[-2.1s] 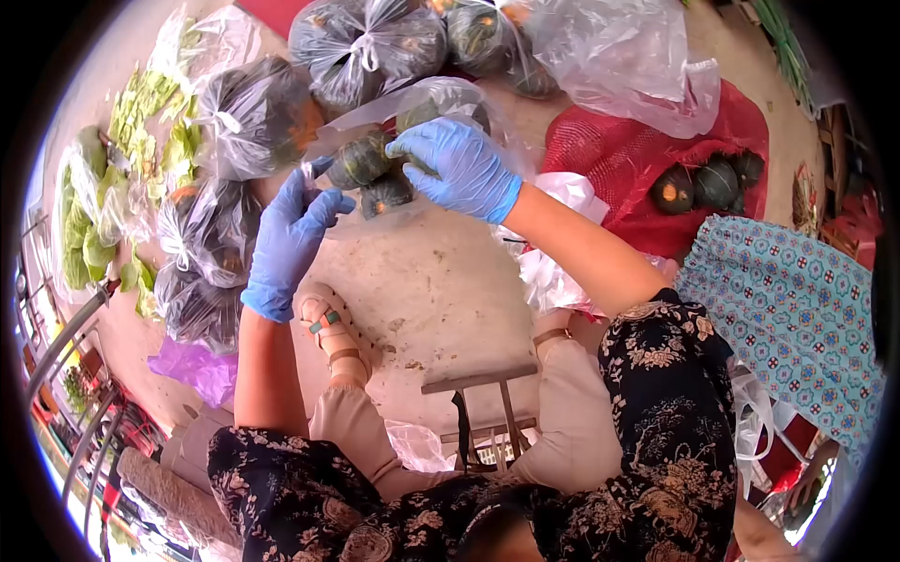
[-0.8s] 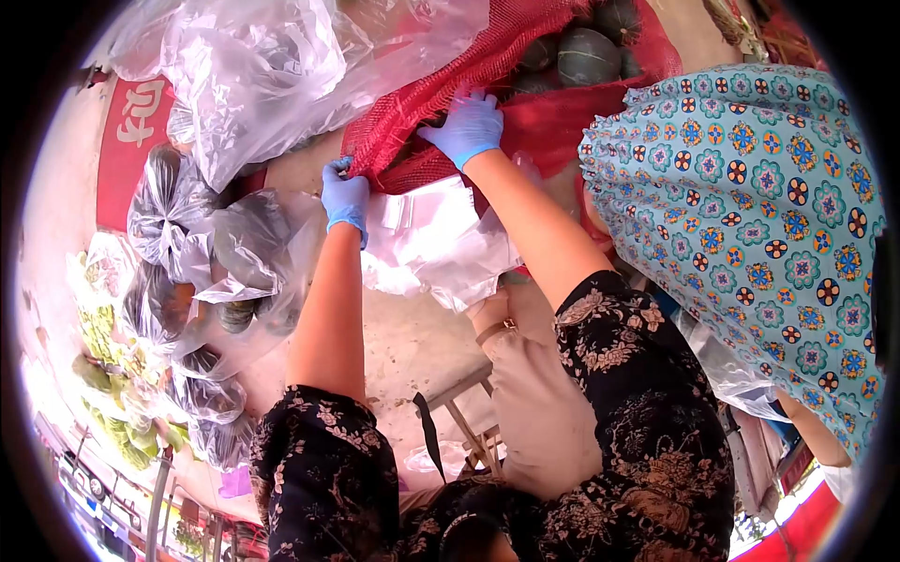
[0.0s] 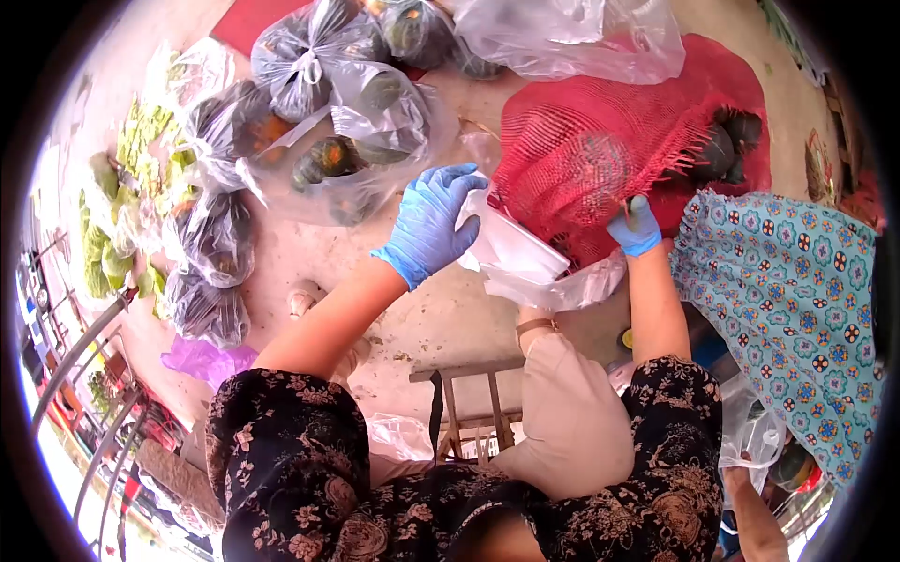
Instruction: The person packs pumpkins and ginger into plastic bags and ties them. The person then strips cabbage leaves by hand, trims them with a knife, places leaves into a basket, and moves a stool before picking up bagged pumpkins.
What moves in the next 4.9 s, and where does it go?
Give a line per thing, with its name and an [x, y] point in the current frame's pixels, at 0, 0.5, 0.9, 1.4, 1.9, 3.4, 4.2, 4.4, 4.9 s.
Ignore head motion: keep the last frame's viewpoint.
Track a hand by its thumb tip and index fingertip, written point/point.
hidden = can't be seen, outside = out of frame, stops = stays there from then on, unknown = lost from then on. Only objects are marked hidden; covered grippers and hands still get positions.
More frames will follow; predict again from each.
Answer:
clear plastic bag of pumpkins: [352, 148] [352, 148] [352, 148] [362, 140] [382, 142] [328, 172] [333, 188] [316, 185] [327, 191]
round dark green pumpkin: [602, 171] [467, 190] [178, 307] [165, 266] [168, 302] hidden hidden hidden hidden
left hand: [471, 217]/[483, 182] [424, 231]/[408, 157] [304, 206]/[331, 168] [249, 198]/[259, 186] [233, 234]/[247, 189] [284, 208]/[301, 198] [273, 217]/[282, 211] [276, 243]/[289, 203] [289, 220]/[293, 212]
right hand: [610, 190]/[595, 170] [474, 217]/[571, 138] [344, 226]/[354, 167] [291, 198]/[307, 139] [392, 124]/[375, 61] [313, 214]/[318, 210] [353, 159]/[357, 174] [315, 212]/[312, 227] [325, 193]/[341, 203]

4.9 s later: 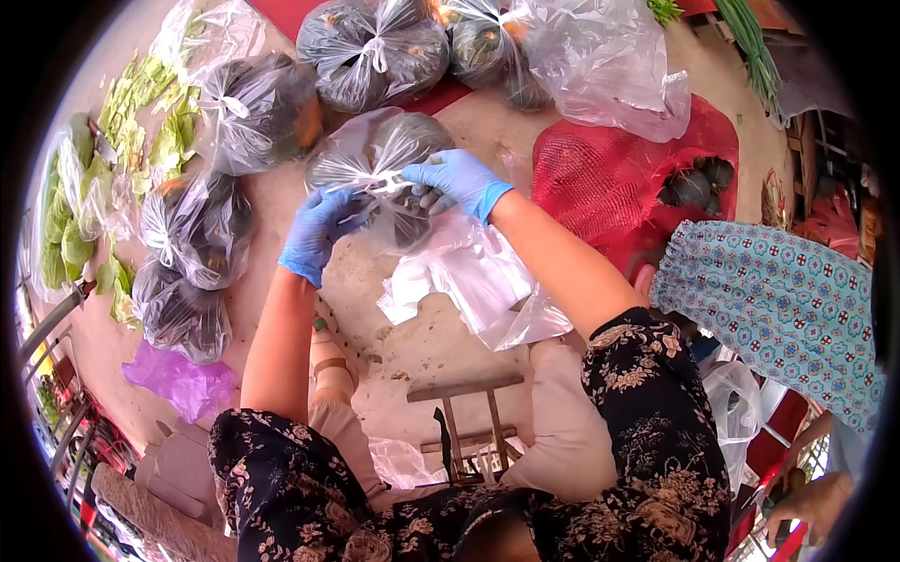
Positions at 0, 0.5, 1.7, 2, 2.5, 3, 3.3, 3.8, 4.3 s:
clear plastic bag of pumpkins: [382, 176] [386, 182] [316, 207] [326, 250] stops
stack of white plastic bags: [464, 278] [464, 278] [464, 278] [464, 278] [349, 179] outside outside [472, 517] [467, 560]
small crumpled clear plastic bag: hidden [505, 179] [441, 186] [464, 201] [505, 187] [691, 417] outside [637, 543] [645, 561]
left hand: [347, 195]/[349, 188] [401, 182]/[390, 172] [345, 253]/[345, 238] [422, 275]/[420, 192] [300, 184]/[306, 170] outside [534, 528]/[522, 521] [515, 482]/[501, 481] [506, 498]/[498, 499]
right hand: [406, 171]/[415, 187] [401, 164]/[401, 160] [457, 218]/[455, 187] [475, 227]/[469, 204] [522, 178]/[522, 167] [662, 350]/[657, 327] [599, 545]/outside [536, 553]/[526, 554] [569, 541]/[583, 538]

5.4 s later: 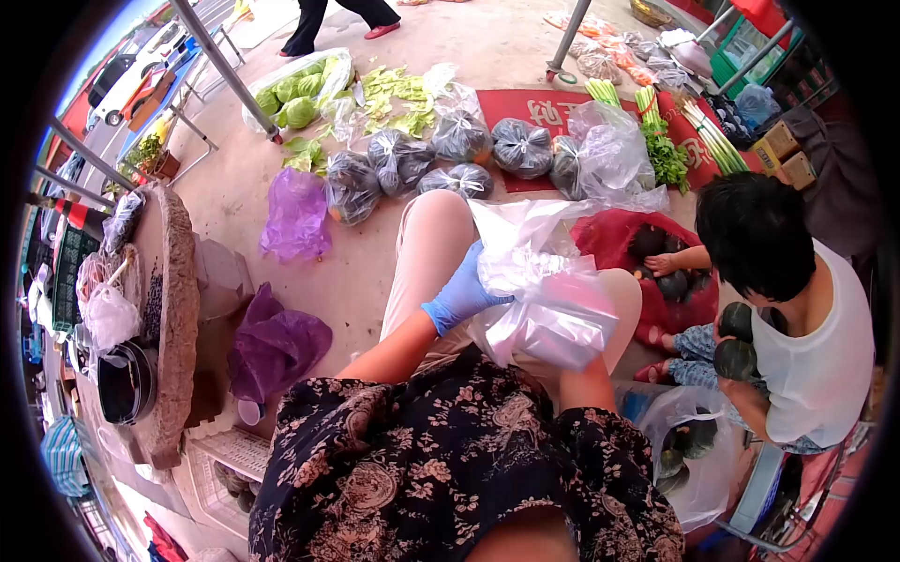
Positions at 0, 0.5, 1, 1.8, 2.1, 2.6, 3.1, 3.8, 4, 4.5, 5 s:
stack of white plastic bags: [541, 281] [383, 249] [275, 321] [269, 293] [316, 290] [388, 258] [371, 239] [384, 145] [421, 98] [452, 76] [434, 69]
small crumpled clear plastic bag: [551, 306] [449, 284] [347, 262] [350, 274] [368, 254] [449, 219] [450, 248] [578, 138] [581, 137] [615, 132] [622, 137]
left hand: [518, 292]/[508, 242] [371, 276]/[352, 257] [284, 345]/[273, 341] [276, 305]/[281, 285] [320, 288]/[330, 273] [395, 260]/[411, 248] [387, 245]/[410, 236] [412, 152]/[408, 143] [415, 99]/[437, 96] [437, 90]/[442, 87] [428, 80]/[432, 82]
right hand: [544, 269]/[543, 246] [401, 240]/[386, 223] [308, 260]/[306, 255] [326, 260]/[326, 259] [343, 254]/[339, 249] [407, 225]/[399, 211] [443, 250]/[439, 231] [588, 141]/[587, 143] [592, 138]/[590, 140] [626, 135]/[620, 127] [628, 137]/[626, 131]

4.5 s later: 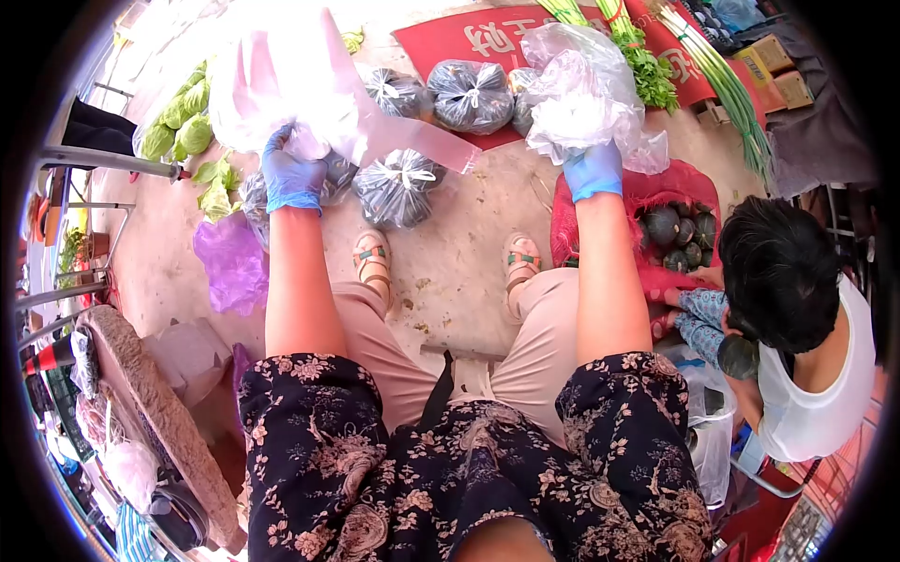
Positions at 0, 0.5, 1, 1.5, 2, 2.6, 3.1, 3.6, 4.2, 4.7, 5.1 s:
stack of white plastic bags: [302, 96] [268, 103] [375, 74] [479, 218] [509, 238] [569, 153] [549, 110] [515, 138] [554, 83] [551, 50] [542, 123]
small crumpled clear plastic bag: [577, 110] [588, 118] [544, 126] [500, 170] [474, 109] [467, 92] [470, 82] [464, 57] [461, 75] [459, 12] [402, 26]
large translucent plastic bag: [593, 59] [593, 59] [593, 59] [593, 59] [593, 59] [593, 59] [588, 58] [517, 25] outside outside [432, 51]
left hand: [289, 127]/[296, 114] [265, 126]/[277, 117] [350, 103]/[357, 96] [476, 187]/[493, 167] [449, 120]/[463, 114] [456, 91]/[464, 85] [459, 79]/[471, 76] [465, 72]/[468, 73] [467, 56]/[464, 54] [470, 0]/outside [397, 13]/[395, 14]
right hand: [595, 114]/[583, 98] [599, 120]/[593, 105] [542, 132]/[538, 111] [491, 159]/[484, 137] [479, 160]/[484, 146] [584, 112]/[629, 121] [547, 74]/[551, 72] [512, 79]/[513, 72] [472, 47]/[473, 39] [532, 5]/outside [537, 73]/[539, 76]

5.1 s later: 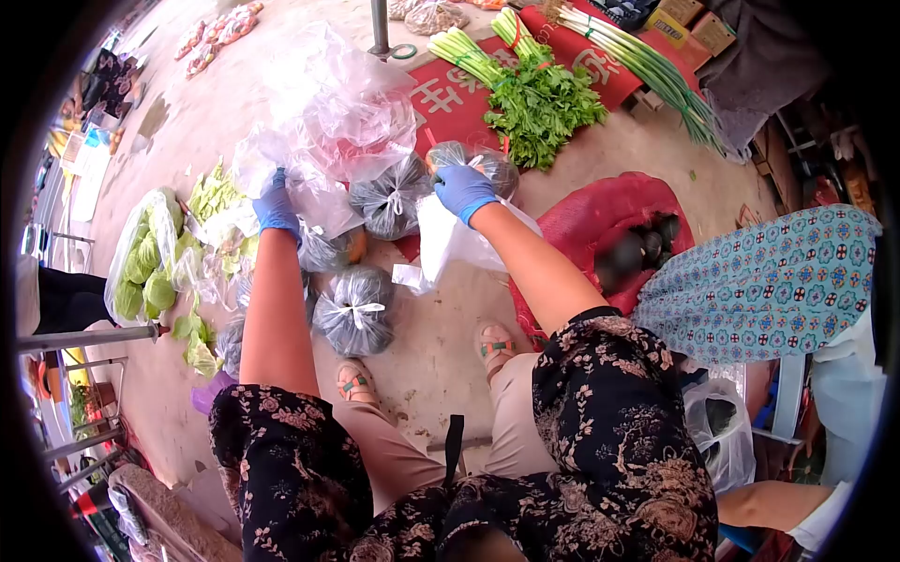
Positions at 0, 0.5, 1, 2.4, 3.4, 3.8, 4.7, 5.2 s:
stack of white plastic bags: [461, 236] [516, 299] [414, 408] [330, 310] [370, 316] [355, 345] [271, 353] [261, 364]
small crumpled clear plastic bag: [288, 176] [284, 343] [431, 450] [463, 374] [436, 394] [423, 398] [474, 337] [472, 342]
left hand: [276, 165]/[277, 163] [271, 334]/[286, 317] [432, 399]/[428, 384] [312, 364]/[321, 334] [393, 389]/[340, 331] [367, 376]/[354, 353] [287, 367]/[283, 346] [285, 375]/[275, 357]
right hand: [439, 181]/[443, 181] [560, 232]/[555, 224] [396, 385]/[385, 375] [454, 320]/[456, 323] [423, 356]/[417, 336] [406, 371]/[401, 346] [447, 330]/[450, 319] [443, 337]/[446, 324]

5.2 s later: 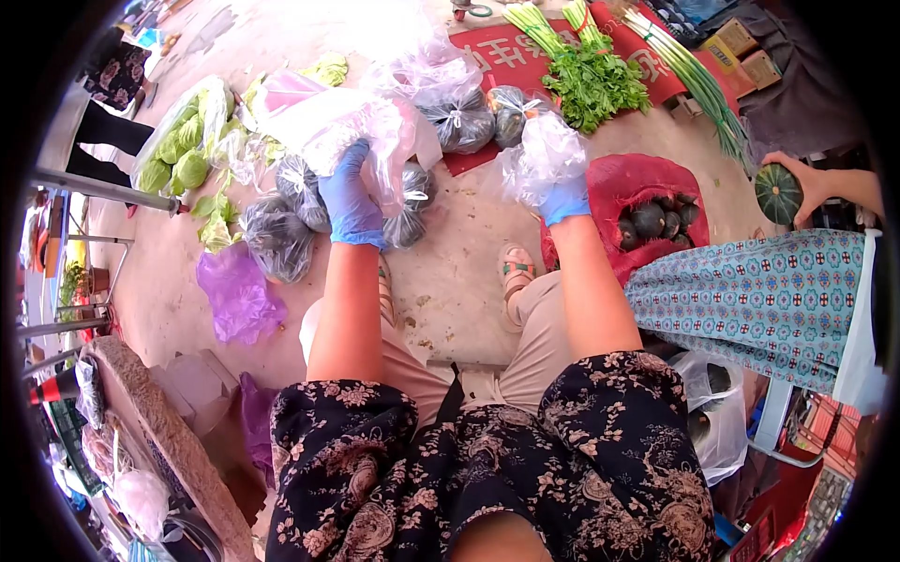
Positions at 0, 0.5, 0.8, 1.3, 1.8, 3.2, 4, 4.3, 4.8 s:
stack of white plastic bags: [342, 129] [423, 130] [398, 128] [371, 121] [396, 119] [436, 109] [486, 125] [531, 135] [512, 125]
small crumpled clear plastic bag: [541, 157] [477, 184] [452, 192] [418, 182] [451, 181] [493, 161] hidden hidden hidden
left hand: [361, 144]/[356, 130] [424, 161]/[421, 142] [414, 160]/[422, 149] [397, 154]/[395, 148] [436, 158]/[438, 156] [459, 147]/[464, 142] [496, 147]/[504, 144] [539, 169]/[542, 162] [528, 161]/[531, 160]
right hand: [516, 151]/[525, 133] [453, 170]/[444, 153] [459, 151]/[441, 140] [435, 140]/[417, 129] [454, 147]/[443, 140] [502, 132]/[504, 142] [590, 146]/[586, 145] [604, 165]/[598, 168] [572, 152]/[578, 153]

